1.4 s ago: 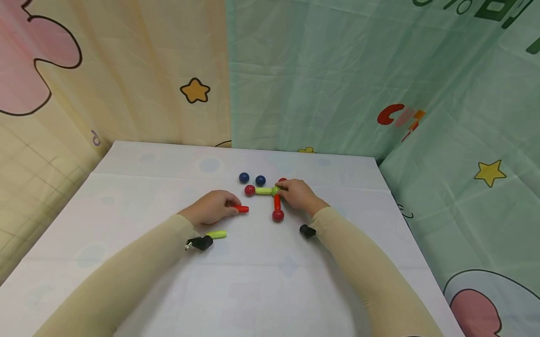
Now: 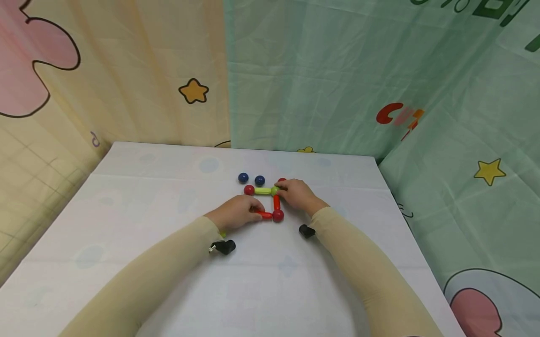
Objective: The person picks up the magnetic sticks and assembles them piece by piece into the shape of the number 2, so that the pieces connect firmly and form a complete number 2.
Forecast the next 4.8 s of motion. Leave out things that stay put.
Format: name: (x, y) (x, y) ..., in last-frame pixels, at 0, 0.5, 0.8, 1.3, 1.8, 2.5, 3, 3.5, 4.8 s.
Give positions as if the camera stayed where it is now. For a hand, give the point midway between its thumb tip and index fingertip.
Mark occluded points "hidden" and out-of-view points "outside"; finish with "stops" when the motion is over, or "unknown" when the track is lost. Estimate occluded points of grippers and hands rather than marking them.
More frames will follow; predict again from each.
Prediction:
left hand: (261, 218) (262, 219) (262, 219) (261, 218) (261, 218) (261, 219) (261, 219) (261, 219) (241, 180)

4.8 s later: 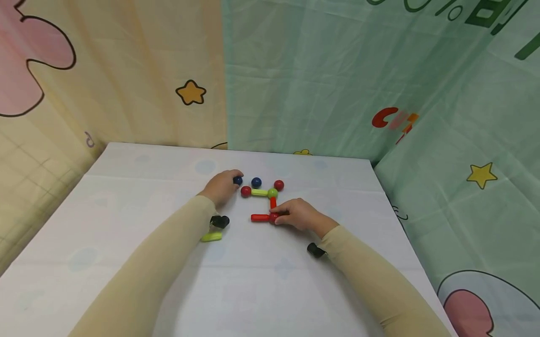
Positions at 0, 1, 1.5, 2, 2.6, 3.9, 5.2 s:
blue magnetic ball: (238, 181) (225, 192) (228, 200) (231, 205) (236, 207) stops
left hand: (238, 182) (227, 195) (229, 204) (231, 207) (236, 209) (239, 211) (219, 210)
right hand: (270, 219) (265, 217) (265, 216) (264, 214) (263, 212) stops

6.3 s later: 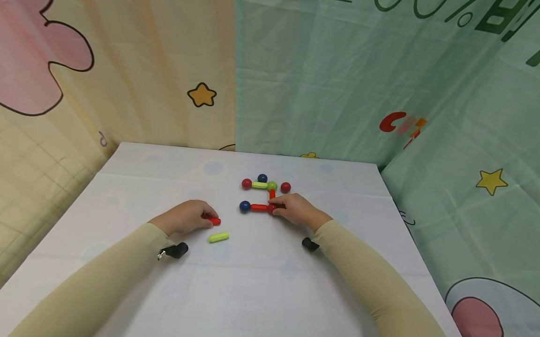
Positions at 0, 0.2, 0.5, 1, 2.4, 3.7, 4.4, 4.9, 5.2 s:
red magnetic stick: (213, 221) (214, 221) (218, 218) (226, 213) (238, 217) stops
left hand: (212, 225) (213, 224) (216, 221) (224, 216) (239, 215) (240, 216) (241, 218) (240, 216) (237, 209)

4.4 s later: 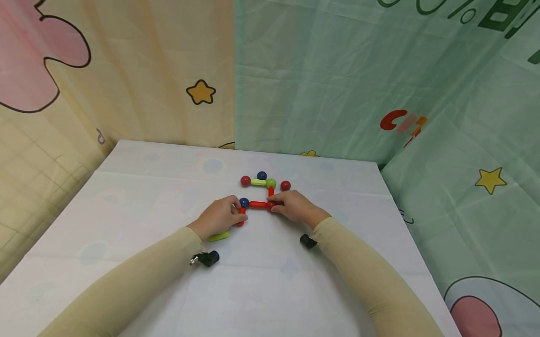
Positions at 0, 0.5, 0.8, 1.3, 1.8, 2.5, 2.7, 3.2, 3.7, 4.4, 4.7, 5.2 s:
blue magnetic ball: (262, 175) (262, 175) (262, 175) (262, 175) (262, 175) (262, 175) (262, 175) (262, 175) (261, 175) (265, 176) (261, 199) (254, 218)
left hand: (241, 216) (240, 215) (236, 207) (242, 202) (242, 204) (242, 204) (242, 203) (242, 204) (242, 204) (242, 203) (242, 201) (242, 196)

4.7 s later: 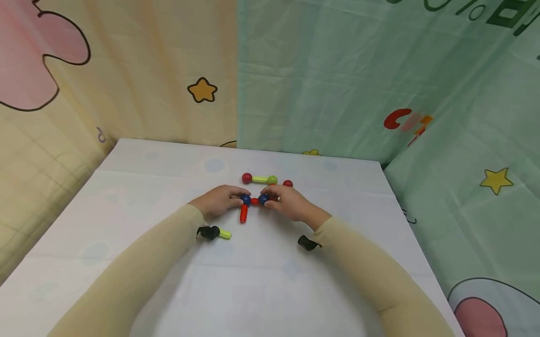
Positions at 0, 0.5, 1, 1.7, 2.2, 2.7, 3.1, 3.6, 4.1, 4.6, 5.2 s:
blue magnetic ball: (263, 199) (256, 218) (250, 220) (246, 217) stops
right hand: (260, 200) (253, 219) (248, 222) (243, 220) (242, 220) (242, 220) (242, 220) (242, 219) (255, 201) (270, 194) (270, 194)

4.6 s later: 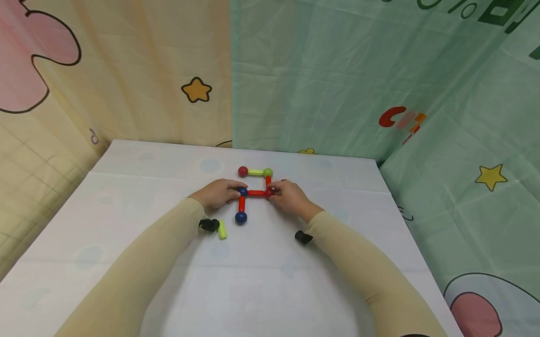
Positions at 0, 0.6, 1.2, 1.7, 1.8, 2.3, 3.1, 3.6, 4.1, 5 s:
lime green magnetic stick: (222, 229) (222, 229) (222, 229) (222, 230) (223, 230) (224, 229) (236, 213) (247, 210) (252, 211) (254, 214)
left hand: (241, 193) (240, 190) (221, 221) (221, 230) (221, 230) (220, 230) (231, 216) (242, 215) (248, 216) (251, 219)

